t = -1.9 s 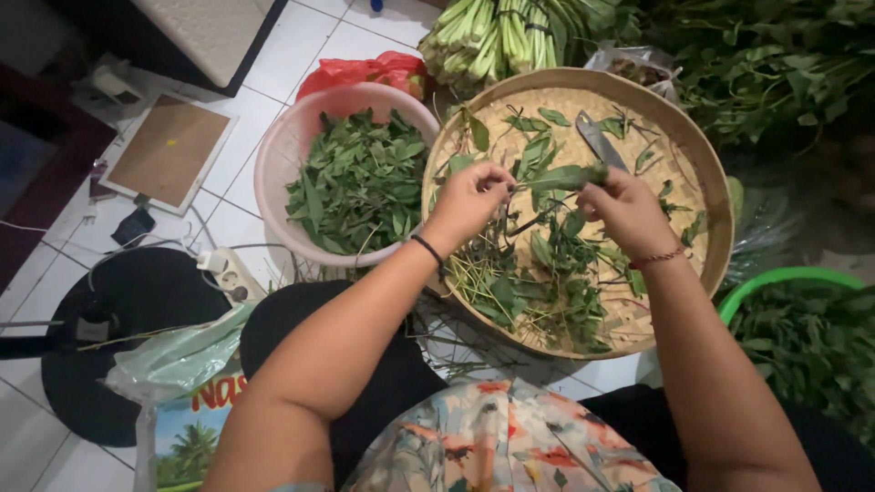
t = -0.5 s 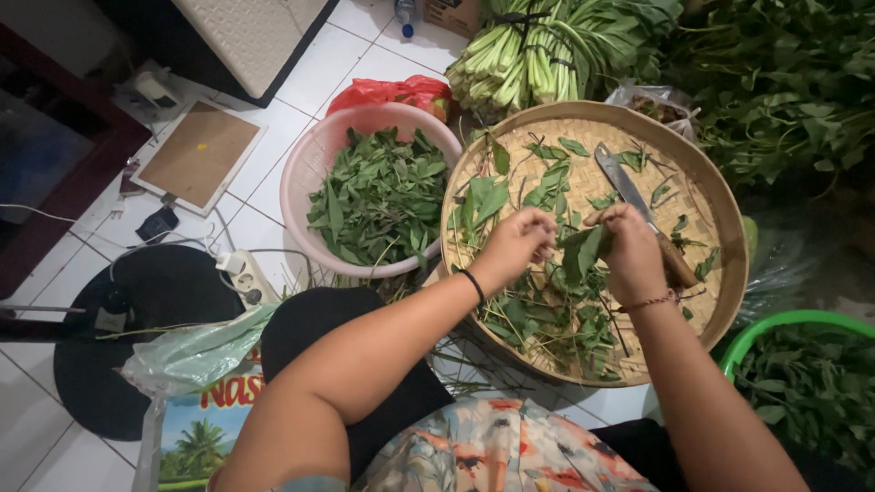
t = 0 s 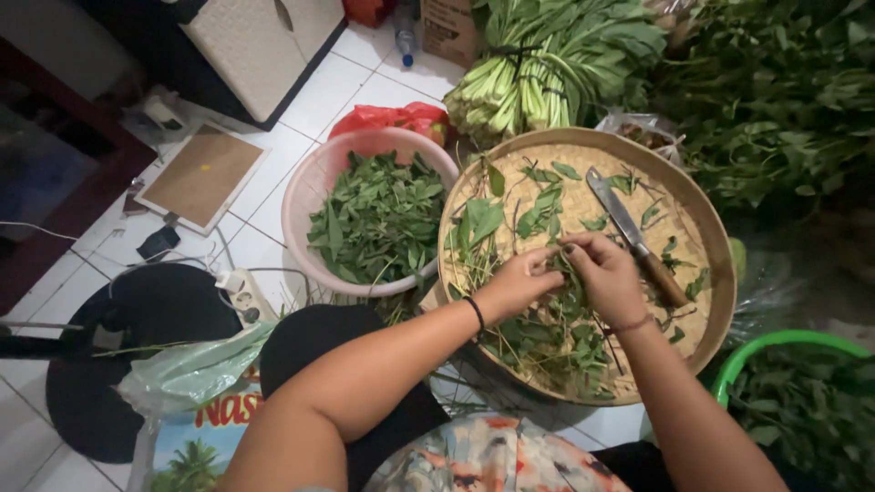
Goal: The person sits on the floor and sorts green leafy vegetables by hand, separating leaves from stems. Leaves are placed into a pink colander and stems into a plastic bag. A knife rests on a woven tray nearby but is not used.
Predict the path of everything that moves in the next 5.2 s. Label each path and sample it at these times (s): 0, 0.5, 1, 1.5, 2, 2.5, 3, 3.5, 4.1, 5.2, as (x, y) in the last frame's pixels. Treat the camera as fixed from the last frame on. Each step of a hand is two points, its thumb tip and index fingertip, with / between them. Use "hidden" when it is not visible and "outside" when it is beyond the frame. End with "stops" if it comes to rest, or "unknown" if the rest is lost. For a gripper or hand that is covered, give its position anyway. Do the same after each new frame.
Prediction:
small handful of green leaves: (566, 268) (577, 259) (577, 253) (582, 256) (599, 254) (592, 257) (564, 313) hidden hidden hidden
left hand: (560, 277)/(563, 248) (558, 267)/(564, 269) (565, 261)/(563, 232) (558, 262)/(562, 266) (511, 249)/(516, 248) (478, 277)/(481, 255) (539, 326)/(546, 311) (461, 263)/(450, 246) (442, 234)/(439, 227) (501, 272)/(458, 240)
right hand: (572, 249)/(564, 240) (591, 238)/(587, 226) (597, 242)/(590, 232) (607, 238)/(603, 231) (627, 241)/(624, 229) (617, 251)/(611, 240) (589, 302)/(584, 298) (715, 329)/(717, 318) (480, 250)/(465, 237) (568, 211)/(561, 207)

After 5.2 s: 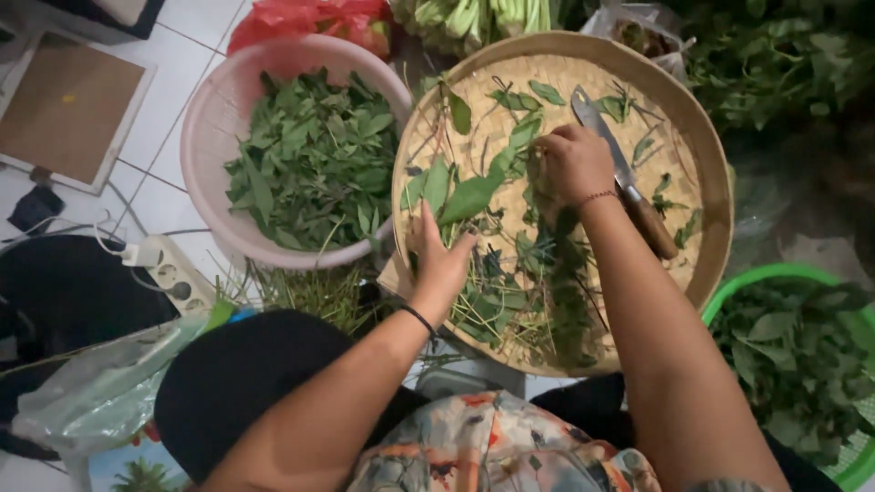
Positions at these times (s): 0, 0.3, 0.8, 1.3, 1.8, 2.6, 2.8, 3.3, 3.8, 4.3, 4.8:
knife with wooden handle: (623, 175) (623, 175) (623, 175) (623, 175) (623, 175) (623, 175) (623, 175) (623, 175) (623, 175) (623, 175) (640, 195)
left hand: (477, 235)/(423, 198) (492, 246)/(449, 199) (512, 234)/(522, 231) (505, 232)/(516, 238) (492, 245)/(500, 242) (492, 253)/(480, 222) (498, 263)/(483, 227) (498, 266)/(482, 228) (501, 267)/(481, 227) (488, 267)/(462, 223) (464, 248)/(422, 222)
right hand: (548, 154)/(540, 148) (544, 152)/(547, 144) (548, 246)/(534, 228) (560, 281)/(556, 279) (627, 268)/(621, 271) (527, 174)/(525, 166) (520, 148)/(520, 146) (547, 101)/(550, 95) (517, 158)/(518, 154) (753, 274)/(757, 258) (650, 248)/(654, 207)

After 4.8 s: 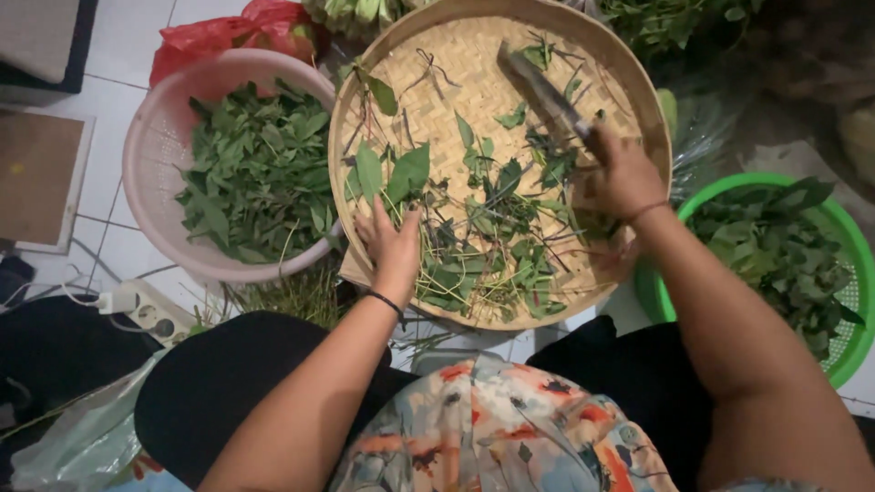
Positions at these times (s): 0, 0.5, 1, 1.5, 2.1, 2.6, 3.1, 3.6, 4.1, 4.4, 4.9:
knife with wooden handle: (567, 115) (551, 129) (578, 93) (573, 74) stops
bunch of stems and leaf scraps: (485, 246) (485, 246) (485, 246) (488, 235) (444, 218) (437, 222) (466, 107) (441, 135) (445, 133) (478, 174) (481, 162)
left hand: (417, 211)/(374, 196) (430, 203)/(399, 192) (424, 210)/(393, 193) (427, 218)/(409, 201) (422, 224)/(409, 200) (408, 225)/(408, 208) (443, 238)/(494, 254) (458, 150)/(456, 137) (442, 125)/(454, 128) (491, 153)/(485, 133) (460, 124)/(453, 111)
right hand: (600, 169)/(595, 126) (582, 199)/(580, 156) (602, 162)/(601, 118) (513, 184)/(539, 140) (441, 242)/(442, 179) (451, 237)/(434, 187) (477, 133)/(487, 69) (474, 188)/(464, 137) (468, 194)/(462, 148) (485, 182)/(475, 135) (471, 120)/(470, 125)

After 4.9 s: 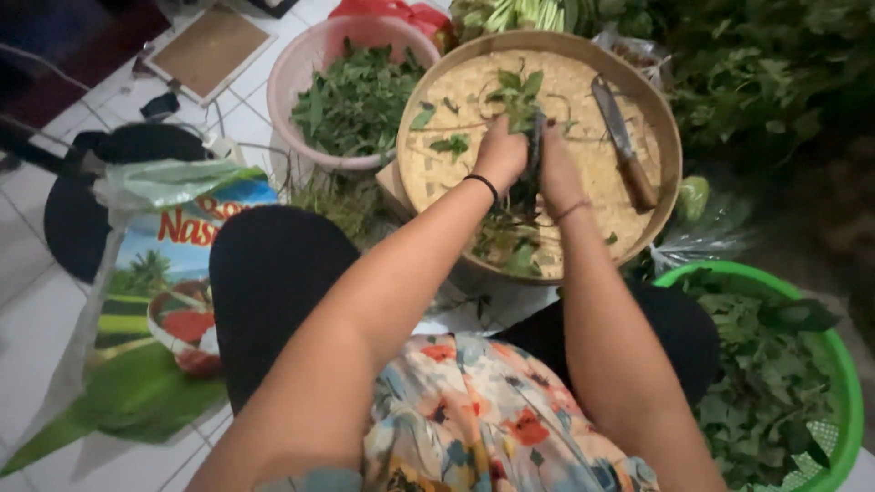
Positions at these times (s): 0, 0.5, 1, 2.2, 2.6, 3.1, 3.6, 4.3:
printed plastic rice bag: (153, 301) (153, 301) (153, 301) (234, 290) (212, 263) (250, 210) (267, 227) (235, 259)
bunch of stems and leaf scraps: (525, 171) (540, 152) (547, 166) (405, 131) (448, 136) (427, 105) (299, 190) (282, 176)
left hand: (524, 133)/(523, 124) (546, 139)/(542, 127) (368, 165)/(369, 150) (151, 151)/(98, 162) (100, 141)/(100, 124) (151, 147)/(139, 101) (220, 173)/(195, 110) (172, 203)/(165, 145)
right hand: (534, 123)/(530, 134) (534, 151)/(531, 156) (552, 161)/(546, 172) (427, 160)/(417, 156) (471, 177)/(454, 160) (447, 150)/(432, 136) (310, 236)/(291, 210) (496, 112)/(489, 100)

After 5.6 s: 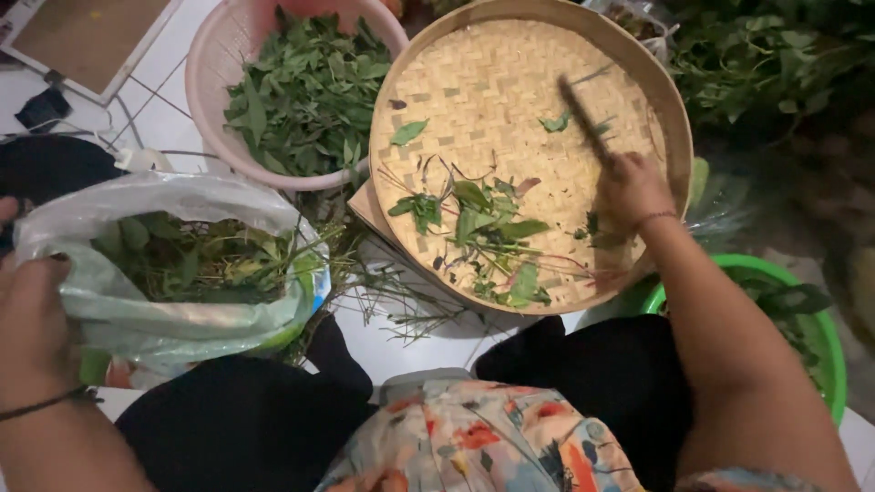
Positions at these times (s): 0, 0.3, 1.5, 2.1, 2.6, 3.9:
knife with wooden handle: (596, 141) (579, 158) (589, 132) stops
printed plastic rice bag: (171, 273) (180, 270) (185, 250) (180, 247) (189, 259) (176, 271)
small clump of leftover leaves and twigs: (489, 230) (489, 230) (495, 208) (474, 190) (414, 99) hidden
left hand: (57, 266)/(16, 208) (70, 265)/(32, 208) (189, 268)/(52, 238) (180, 276)/(45, 242) (179, 286)/(9, 261) (203, 282)/(49, 241)
right hand: (606, 178)/(609, 159) (583, 203)/(597, 181) (511, 199)/(514, 148) (481, 205)/(478, 178) (429, 122)/(430, 86) (422, 187)/(407, 163)

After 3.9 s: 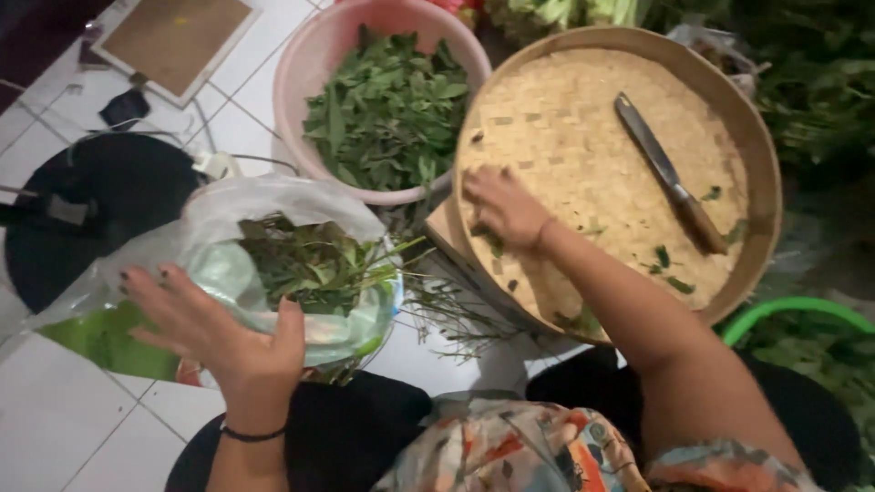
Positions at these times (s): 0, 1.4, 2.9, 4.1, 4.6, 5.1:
left hand: (287, 307)/(163, 267) (491, 349)/(511, 289) (473, 332)/(477, 282) (472, 346)/(477, 289) (475, 349)/(488, 290) (485, 357)/(513, 302)
right hand: (488, 212)/(473, 186) (590, 332)/(574, 259) (394, 239)/(381, 220) (575, 248)/(568, 237) (482, 248)/(470, 229) (576, 289)/(568, 282)

